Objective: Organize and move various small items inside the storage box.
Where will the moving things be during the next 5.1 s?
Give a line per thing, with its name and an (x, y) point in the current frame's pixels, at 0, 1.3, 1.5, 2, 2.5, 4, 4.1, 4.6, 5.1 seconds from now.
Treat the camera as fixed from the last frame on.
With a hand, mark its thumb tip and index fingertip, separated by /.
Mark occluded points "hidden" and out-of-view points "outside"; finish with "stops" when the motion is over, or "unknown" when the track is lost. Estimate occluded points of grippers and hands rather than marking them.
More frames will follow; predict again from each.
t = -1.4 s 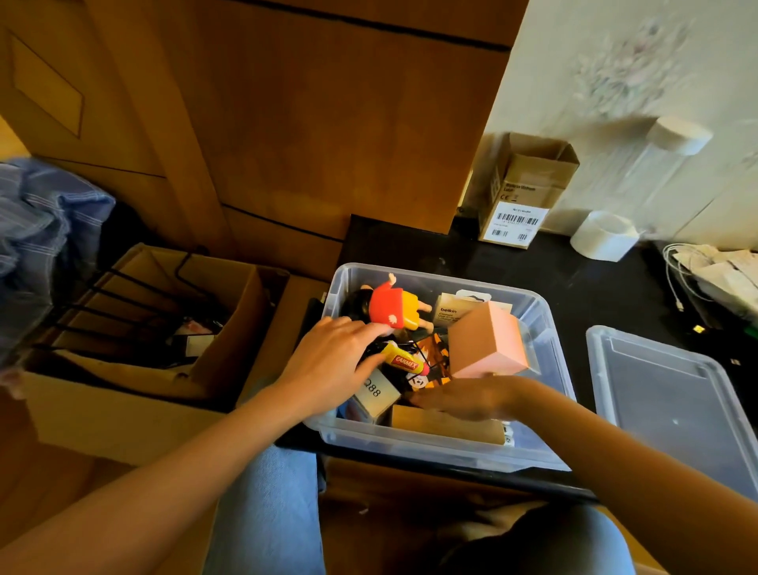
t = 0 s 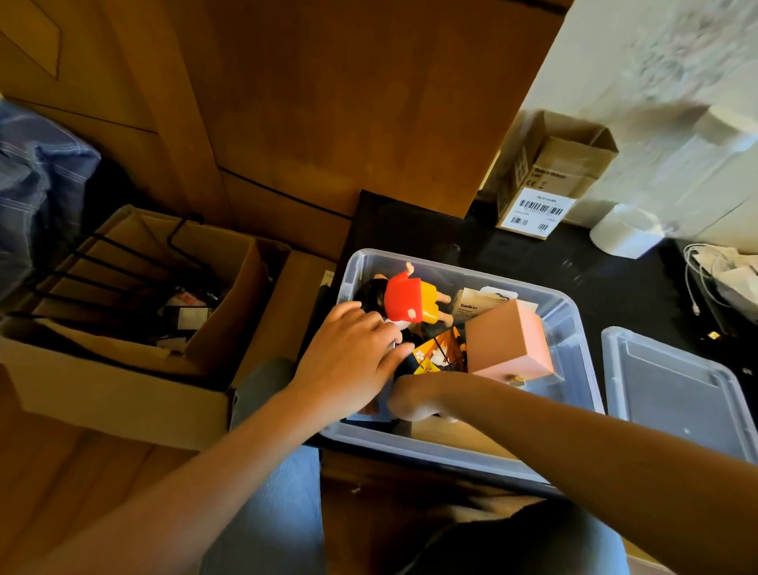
pink rose box with clear lid: (509, 344) (509, 344) (509, 344) (524, 352) (531, 361) (452, 328) (451, 328) (484, 347) (538, 353)
small Q88 carton: (371, 405) (371, 405) (371, 405) (371, 405) (371, 405) (371, 405) (371, 405) (371, 405) (391, 404)
small white battery: hidden (423, 383) (469, 369) (561, 335) (563, 337) (497, 364) (506, 366) hidden hidden
left hand: (412, 341)/(397, 343) (390, 338)/(404, 339) (404, 331)/(426, 326) (534, 375)/(538, 304) (527, 394)/(550, 328) (454, 368)/(437, 276) (451, 368)/(437, 275) (465, 390)/(467, 282) (390, 414)/(392, 374)
right hand: (390, 401)/(380, 396) (420, 378)/(430, 391) (471, 375)/(471, 381) (552, 338)/(552, 338) (552, 341)/(556, 339) (496, 383)/(501, 376) (507, 361)/(494, 348) (501, 389)/(505, 301) (519, 391)/(563, 315)

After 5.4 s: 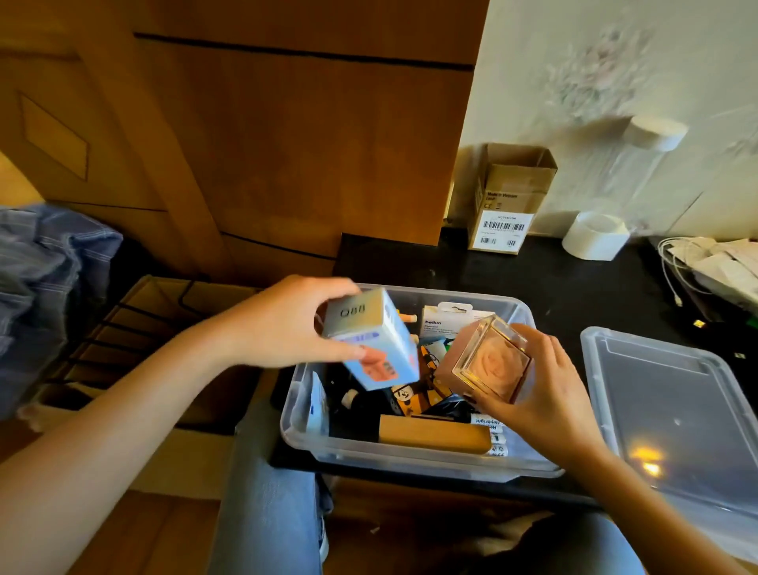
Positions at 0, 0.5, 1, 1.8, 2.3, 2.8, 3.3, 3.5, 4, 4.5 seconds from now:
pink rose box with clear lid: (486, 360) (490, 366) (490, 366) (496, 359) (469, 378) (477, 373) (447, 348) (382, 353) (353, 390) (348, 390)
small Q88 carton: (372, 338) (425, 321) stops
light blue wet wipes packet: (317, 405) (317, 405) (322, 413) (438, 353) (467, 358) stops
coiled black cable with white tie: (348, 400) (348, 400) (348, 400) (348, 400) (345, 427) (377, 382) (378, 373) (395, 381) (437, 400) (474, 416)
left hand: (372, 354)/(373, 318) (403, 326)/(395, 274) (314, 392)/(356, 399) (424, 358)/(432, 350) (334, 419)/(340, 411) (372, 390)/(376, 377) (399, 358)/(420, 350) (330, 293)/(354, 298) (358, 417)/(381, 335) (349, 413)/(372, 331)
right hand: (469, 396)/(506, 326) (472, 398)/(503, 327) (474, 400)/(504, 327) (482, 393)/(532, 320) (463, 418)/(482, 336) (470, 407)/(499, 327) (451, 381)/(490, 296) (380, 386)/(407, 318) (358, 362)/(356, 349) (377, 348)/(368, 361)

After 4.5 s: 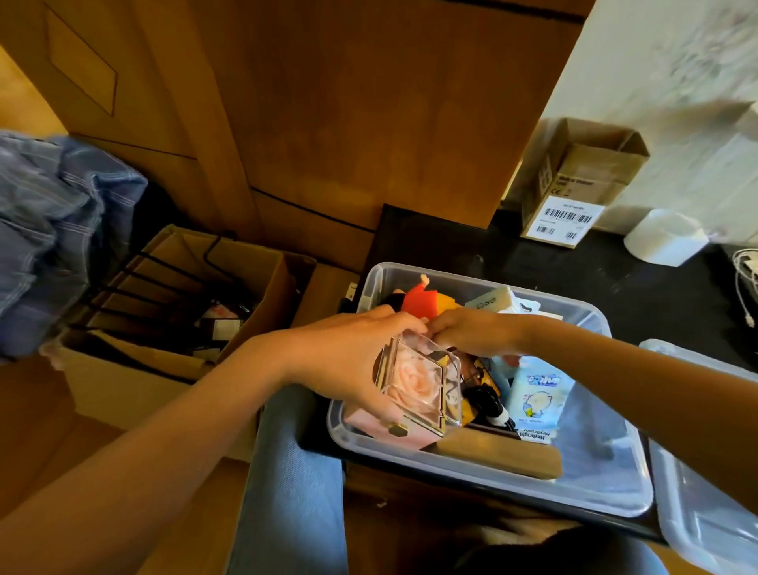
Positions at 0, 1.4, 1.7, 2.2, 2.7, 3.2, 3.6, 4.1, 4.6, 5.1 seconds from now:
pink rose box with clear lid: (406, 391) (406, 413) stops
cartoon boy figurine in red shirt: (420, 303) (420, 303) (435, 303) (423, 313) (422, 318) (502, 325) (527, 367) (530, 361) (533, 360) (559, 348)
beige cylindrical gadget: hidden hidden (434, 350) (434, 350) (434, 350) (434, 350) (434, 350) (434, 350) (434, 350) (460, 353)
black oval object: hidden hidden hidden hidden hidden hidden hidden (402, 355) (421, 308) (446, 373)
left hand: (408, 420)/(436, 327) (372, 420)/(407, 379) (387, 422)/(399, 380) (385, 356)/(394, 359) (402, 341)/(417, 353) (388, 315)/(402, 319) (393, 351)/(391, 349) (397, 365)/(390, 355) (437, 308)/(440, 290) (439, 331)/(456, 338)
right hand: (429, 342)/(416, 353) (401, 358)/(393, 359) (437, 340)/(440, 347) (501, 357)/(497, 334) (414, 356)/(430, 288) (510, 345)/(531, 331) (528, 390)/(558, 358) (531, 388)/(563, 355) (531, 386)/(565, 354) (556, 376)/(593, 355)

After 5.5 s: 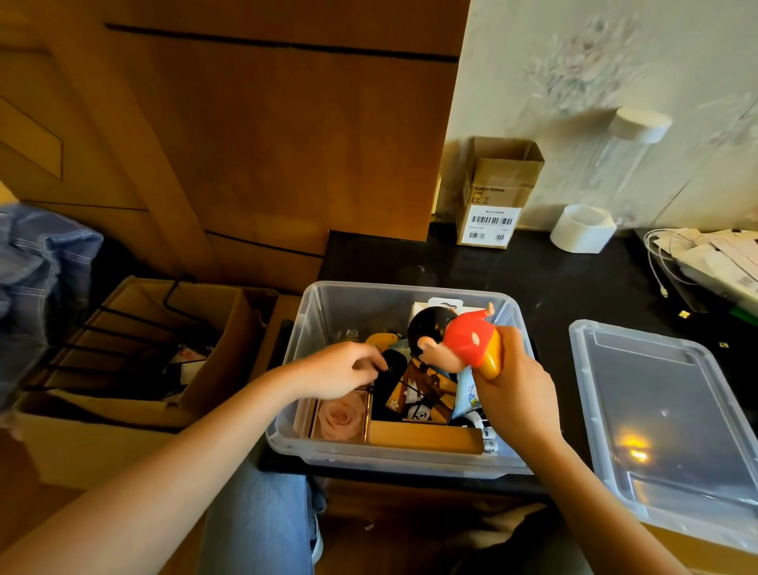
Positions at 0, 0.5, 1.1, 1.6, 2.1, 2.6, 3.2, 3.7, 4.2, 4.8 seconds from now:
cartoon boy figurine in red shirt: (459, 340) (440, 380) (476, 349) (475, 346) (488, 323) (430, 390) (380, 356) stops
orange panda puzzle cube: (423, 394) (421, 399) (419, 406) (416, 397) (402, 357) (353, 338) (367, 339) (368, 354) (330, 410) (333, 412)
left hand: (377, 370)/(390, 369) (398, 352)/(409, 351) (431, 398)/(425, 375) (432, 403)/(427, 370) (406, 347)/(397, 341) (348, 321)/(351, 312) (355, 324)/(372, 325) (338, 335)/(333, 310) (322, 340)/(322, 323) (343, 367)/(351, 363)
right hand: (467, 360)/(489, 333) (467, 384)/(473, 369) (524, 373)/(524, 372) (514, 369)/(518, 364) (518, 354)/(518, 349) (461, 375)/(468, 356) (403, 354)/(406, 351) (398, 336)/(388, 326) (349, 369)/(335, 356) (350, 373)/(368, 390)

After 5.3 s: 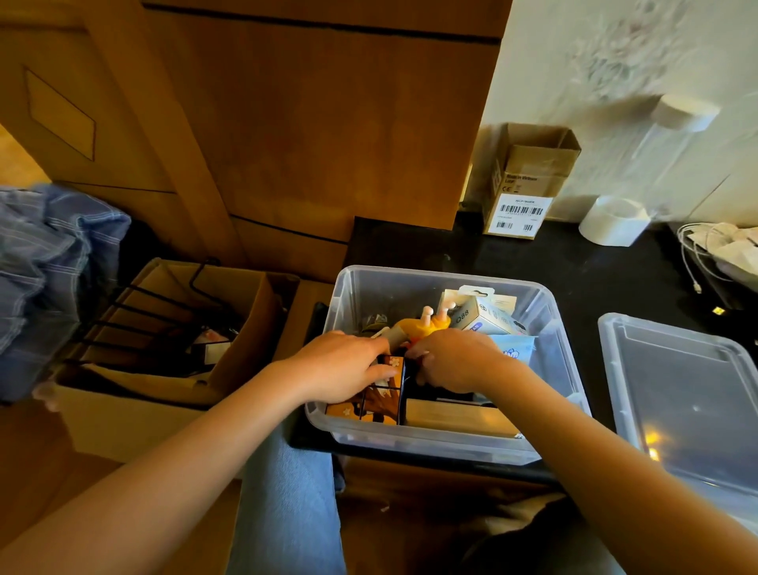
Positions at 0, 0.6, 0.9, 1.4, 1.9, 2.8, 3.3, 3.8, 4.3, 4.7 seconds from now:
cartoon boy figurine in red shirt: (429, 328) (429, 328) (429, 328) (429, 328) (429, 328) (447, 342) (443, 345) (504, 392) stops
light blue wet wipes packet: (514, 351) (514, 351) (514, 351) (514, 351) (514, 351) (511, 360) (558, 288) (499, 326) (503, 330) (513, 320)
beige cylindrical gadget: (392, 337) (392, 337) (392, 337) (392, 337) (392, 337) (392, 337) (392, 337) (392, 337) (375, 347) (380, 347)
left hand: (398, 365)/(384, 363) (393, 367)/(403, 352) (390, 368)/(401, 349) (399, 368)/(407, 348) (393, 357)/(405, 342) (434, 308)/(421, 330) (422, 294)/(409, 327) (454, 355)/(469, 355) (391, 357)/(391, 333) (403, 333)/(398, 320)
right hand: (424, 367)/(402, 343) (411, 366)/(408, 356) (415, 361)/(408, 358) (469, 335)/(452, 341) (414, 321)/(414, 319) (505, 343)/(513, 333) (579, 273)/(582, 281) (519, 302)/(517, 305) (518, 313)/(518, 315) (531, 307)/(529, 312)

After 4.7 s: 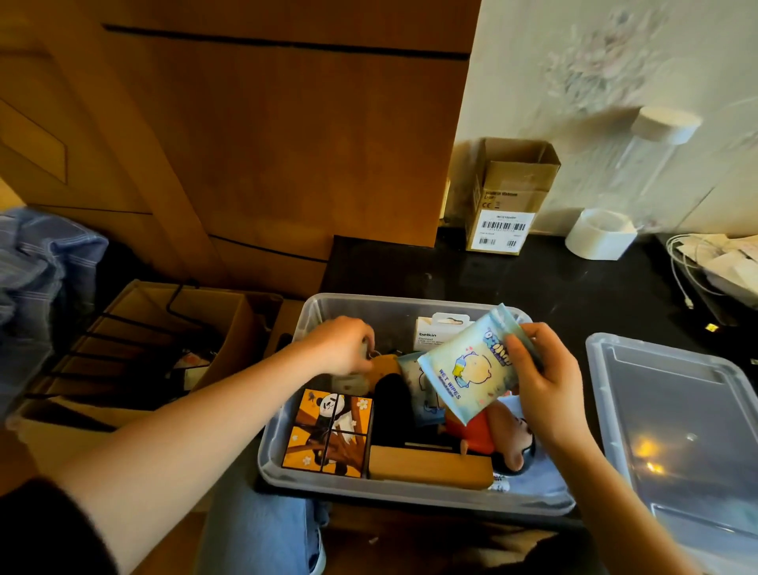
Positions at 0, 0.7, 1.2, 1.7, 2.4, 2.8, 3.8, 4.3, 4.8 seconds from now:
light blue wet wipes packet: (476, 364) (502, 334) (498, 334) (502, 334) (442, 311) (332, 356) (357, 363) (351, 371) (343, 379)
yellow tape measure: (385, 368) (385, 368) (375, 373) (406, 337) (497, 385) (497, 385) (497, 385) (497, 385) (498, 394)
beige cylindrical gadget: (352, 379) (384, 407) (411, 430) stops
left hand: (376, 363)/(373, 348) (448, 412)/(447, 397) (401, 367)/(388, 355) (405, 326)/(413, 313) (360, 313)/(364, 294) (322, 316)/(342, 300) (324, 379)/(344, 375) (343, 383)/(338, 391) (385, 364)/(393, 371)
right hand: (505, 339)/(503, 345) (543, 328)/(545, 328) (537, 330)/(537, 329) (538, 329)/(538, 327) (486, 301)/(487, 291) (358, 342)/(347, 316) (377, 378)/(385, 366) (388, 385)/(388, 376) (475, 349)/(454, 346)

